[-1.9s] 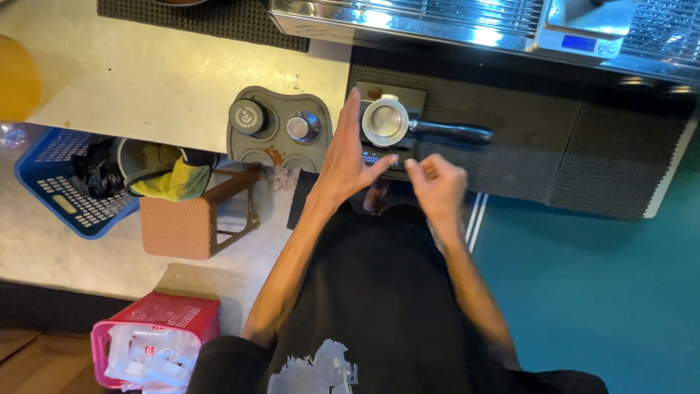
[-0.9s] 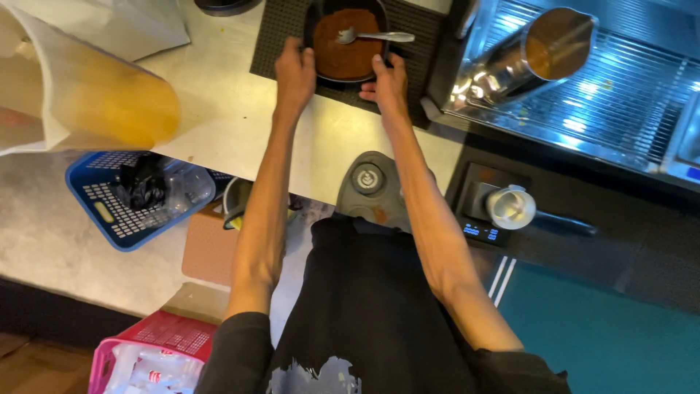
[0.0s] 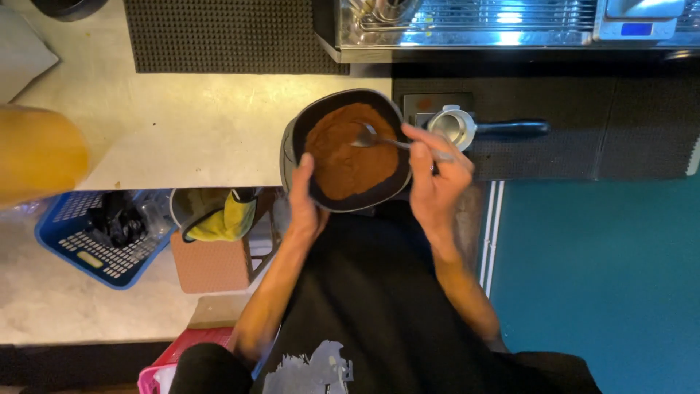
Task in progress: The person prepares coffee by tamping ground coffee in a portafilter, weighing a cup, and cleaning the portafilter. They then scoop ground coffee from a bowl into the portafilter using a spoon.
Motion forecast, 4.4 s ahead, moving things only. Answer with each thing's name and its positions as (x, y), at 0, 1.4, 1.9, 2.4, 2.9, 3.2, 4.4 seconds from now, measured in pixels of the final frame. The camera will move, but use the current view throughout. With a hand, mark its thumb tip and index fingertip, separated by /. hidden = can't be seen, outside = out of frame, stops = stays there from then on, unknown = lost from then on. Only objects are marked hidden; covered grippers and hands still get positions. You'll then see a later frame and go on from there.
black bowl of ground coffee: (351, 150) (376, 145) (380, 161) (387, 153) (385, 152) (381, 150) (353, 164)
metal spoon: (396, 143) (506, 149) (491, 160) (413, 180) (448, 168) (457, 165) (485, 156)
left hand: (305, 155)/(319, 142) (343, 158)/(318, 137) (339, 166)/(320, 140) (343, 160)/(328, 134) (337, 157)/(323, 134) (334, 156)/(320, 135) (317, 165)/(307, 135)
right hand: (416, 142)/(402, 131) (550, 161)/(532, 157) (505, 194)/(501, 180) (446, 182)/(429, 178) (489, 168)/(472, 165) (501, 167)/(484, 164) (497, 171)/(488, 166)

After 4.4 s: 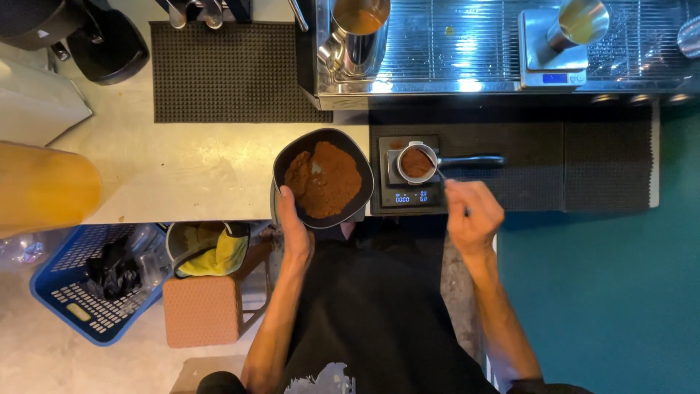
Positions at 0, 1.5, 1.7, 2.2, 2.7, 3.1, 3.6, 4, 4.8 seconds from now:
black bowl of ground coffee: (324, 178) (344, 180) (343, 179) (376, 196) (349, 190) (327, 185) (330, 188) (353, 210) (388, 246)
metal spoon: (442, 175) (473, 179) (453, 179) (399, 183) (430, 188) (486, 183) (456, 185) (458, 212) (465, 249)
left hand: (293, 182)/(289, 163) (309, 187)/(299, 168) (308, 187)/(298, 168) (342, 183)/(335, 162) (315, 187)/(308, 170) (286, 193)/(303, 176) (293, 201)/(281, 189) (311, 214)/(304, 197) (352, 260)/(334, 235)
right hand: (455, 188)/(448, 185) (507, 194)/(495, 186) (468, 200)/(466, 192) (427, 191)/(417, 187) (470, 186)/(456, 183) (525, 195)/(511, 188) (468, 207)/(466, 197) (487, 231)/(475, 217) (504, 252)/(486, 247)

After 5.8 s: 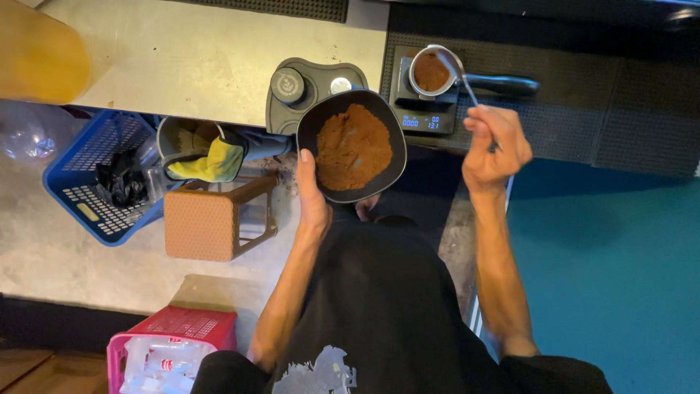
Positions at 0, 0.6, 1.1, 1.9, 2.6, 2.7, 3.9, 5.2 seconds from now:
black bowl of ground coffee: (351, 146) (336, 114) (363, 107) (329, 86) (331, 93) (332, 95) (346, 99) (336, 95)
metal spoon: (469, 91) (496, 102) (393, 131) (465, 89) (476, 99) (469, 94) (390, 123) (464, 97)
left hand: (317, 142)/(305, 123) (290, 114)/(304, 95) (313, 111)/(312, 91) (289, 79)/(288, 57) (283, 87)/(299, 70) (283, 88)/(299, 73) (305, 94)/(303, 72) (295, 94)/(295, 70)
right hand: (485, 118)/(479, 107) (534, 130)/(522, 119) (432, 130)/(418, 132) (474, 119)/(477, 110) (497, 126)/(492, 116) (488, 119)/(484, 110) (426, 125)/(413, 123) (474, 131)/(476, 120)

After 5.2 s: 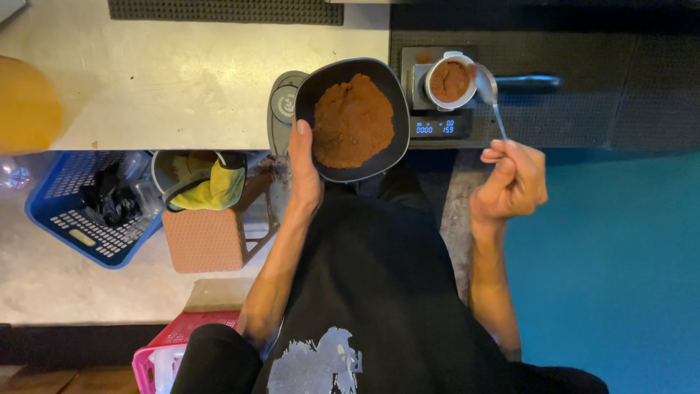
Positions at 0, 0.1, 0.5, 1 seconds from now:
black bowl of ground coffee: (352, 119) (353, 117) (360, 117) (337, 113)
metal spoon: (498, 117) (493, 117) (503, 117) (376, 125)
left hand: (309, 127)/(301, 94) (312, 127)/(303, 95) (318, 125)/(309, 93) (291, 110)/(283, 111)
right hand: (512, 155)/(510, 140) (505, 154)/(502, 139) (515, 155)/(512, 140) (416, 128)/(416, 109)

